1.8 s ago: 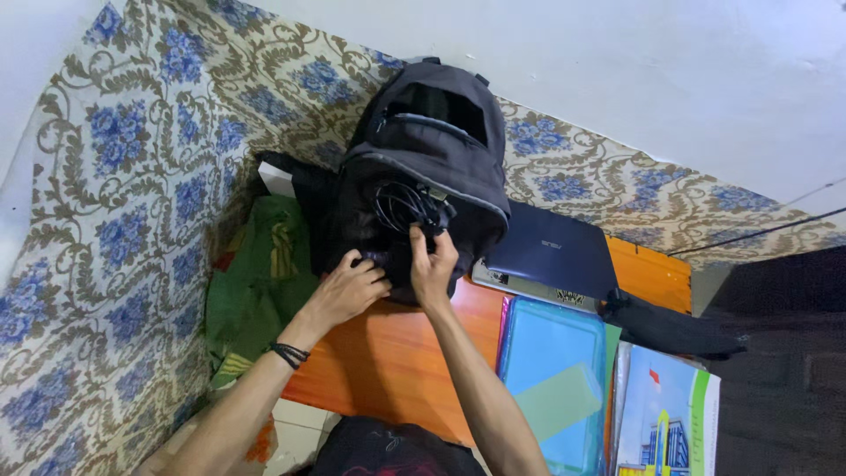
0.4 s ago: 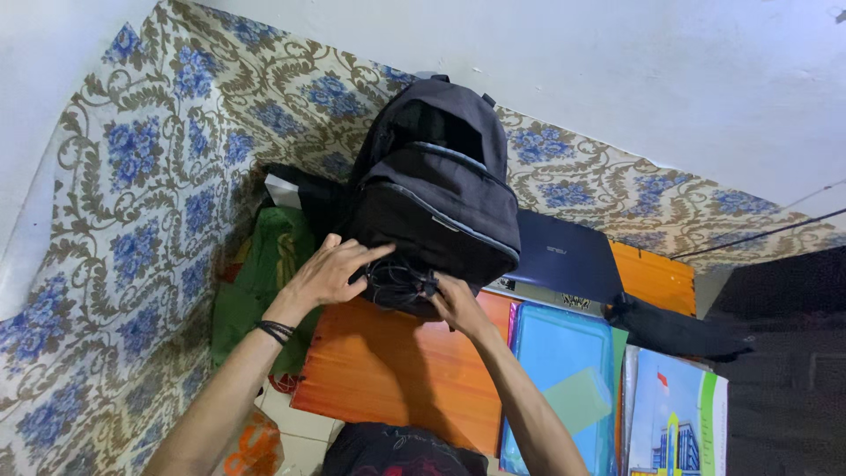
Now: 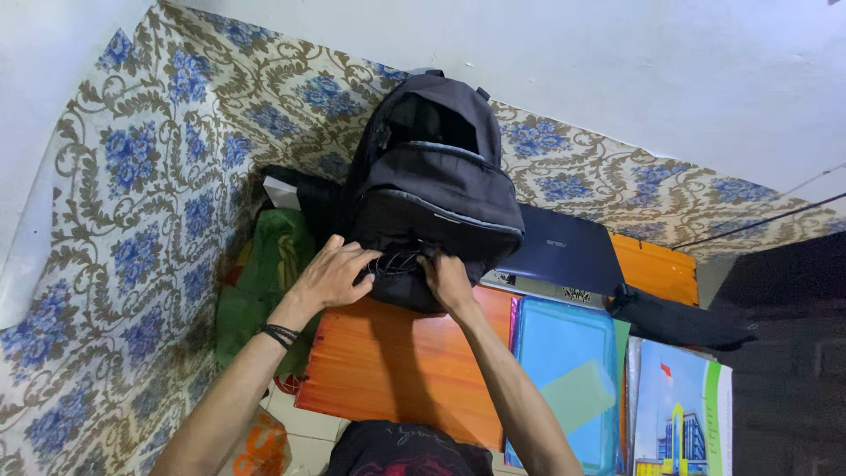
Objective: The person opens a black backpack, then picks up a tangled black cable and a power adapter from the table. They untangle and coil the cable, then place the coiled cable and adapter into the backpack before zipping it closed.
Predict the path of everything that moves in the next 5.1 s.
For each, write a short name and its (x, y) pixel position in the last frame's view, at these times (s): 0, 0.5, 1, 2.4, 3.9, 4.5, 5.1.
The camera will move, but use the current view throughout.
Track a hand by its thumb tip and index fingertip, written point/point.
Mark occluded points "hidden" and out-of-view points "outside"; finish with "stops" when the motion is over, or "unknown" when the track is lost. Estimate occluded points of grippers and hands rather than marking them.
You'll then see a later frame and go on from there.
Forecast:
black backpack: (428, 192) (429, 190) (432, 186) (426, 187) (405, 186) (425, 190) (414, 192)
left hand: (370, 276)/(375, 253) (378, 282)/(381, 273) (387, 279)/(386, 271) (373, 272)/(367, 265) (416, 278)/(410, 259) (466, 258)/(469, 235) (391, 223)/(368, 170)
right hand: (421, 258)/(431, 259) (421, 251)/(426, 253) (408, 258)/(406, 255) (418, 269)/(417, 268) (444, 311)/(452, 290) (435, 317)/(452, 279) (446, 257)/(505, 216)

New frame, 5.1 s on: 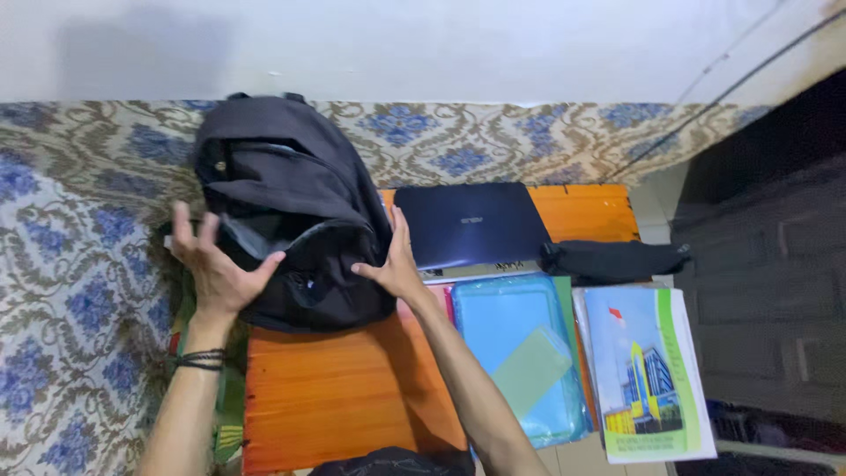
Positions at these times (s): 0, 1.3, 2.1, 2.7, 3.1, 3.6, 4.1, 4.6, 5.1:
black backpack: (293, 214) (274, 314) (319, 329) (296, 324) (290, 321) (304, 326) (302, 325) (304, 329) (310, 331)
small drive in clear case: hidden (369, 214) (369, 214) (366, 209) (364, 206) (370, 210) (331, 249) (290, 340) (306, 357)
left hand: (278, 255)/(213, 215) (206, 282)/(206, 270) (262, 287)/(250, 313) (306, 247)/(301, 231) (302, 284)/(302, 275) (318, 343)/(315, 350) (320, 363)/(320, 352) (301, 371)/(297, 354) (283, 362)/(283, 358)
right hand: (353, 267)/(399, 207) (332, 311)/(333, 299) (362, 297)/(388, 294) (376, 238)/(393, 219) (362, 240)/(392, 219) (377, 234)/(395, 227) (360, 260)/(361, 249) (336, 341)/(333, 332) (356, 352)/(346, 352)

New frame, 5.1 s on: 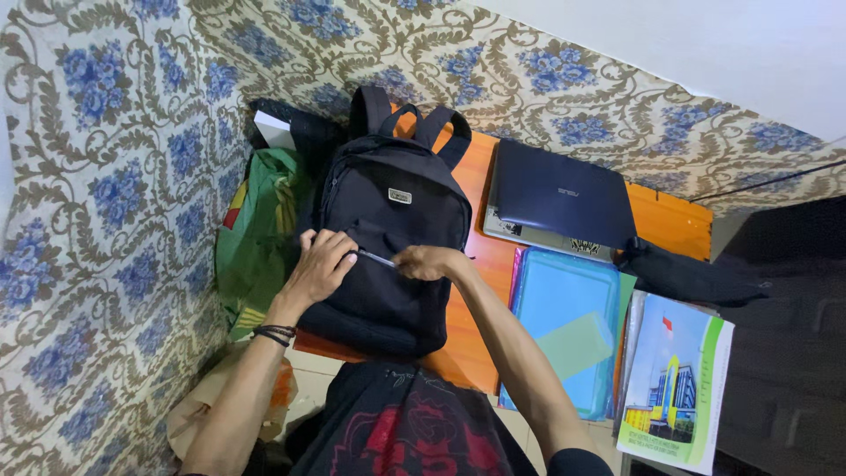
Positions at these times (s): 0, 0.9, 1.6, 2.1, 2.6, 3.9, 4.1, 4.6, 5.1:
small drive in clear case: (377, 260) (380, 289) hidden hidden (400, 271) hidden hidden hidden hidden
left hand: (354, 257)/(353, 253) (365, 276)/(364, 267) (385, 291)/(407, 278) (391, 290)/(413, 268) (382, 273)/(395, 264) (359, 234)/(351, 232) (328, 246)/(295, 227) (324, 296)/(290, 272) (296, 245)/(296, 220)
right hand: (405, 275)/(393, 272) (411, 293)/(414, 287) (412, 294)/(411, 289) (416, 297)/(414, 293) (428, 276)/(428, 273) (421, 245)/(437, 232) (432, 233)/(467, 210) (458, 219)/(472, 206) (449, 262)/(463, 245)

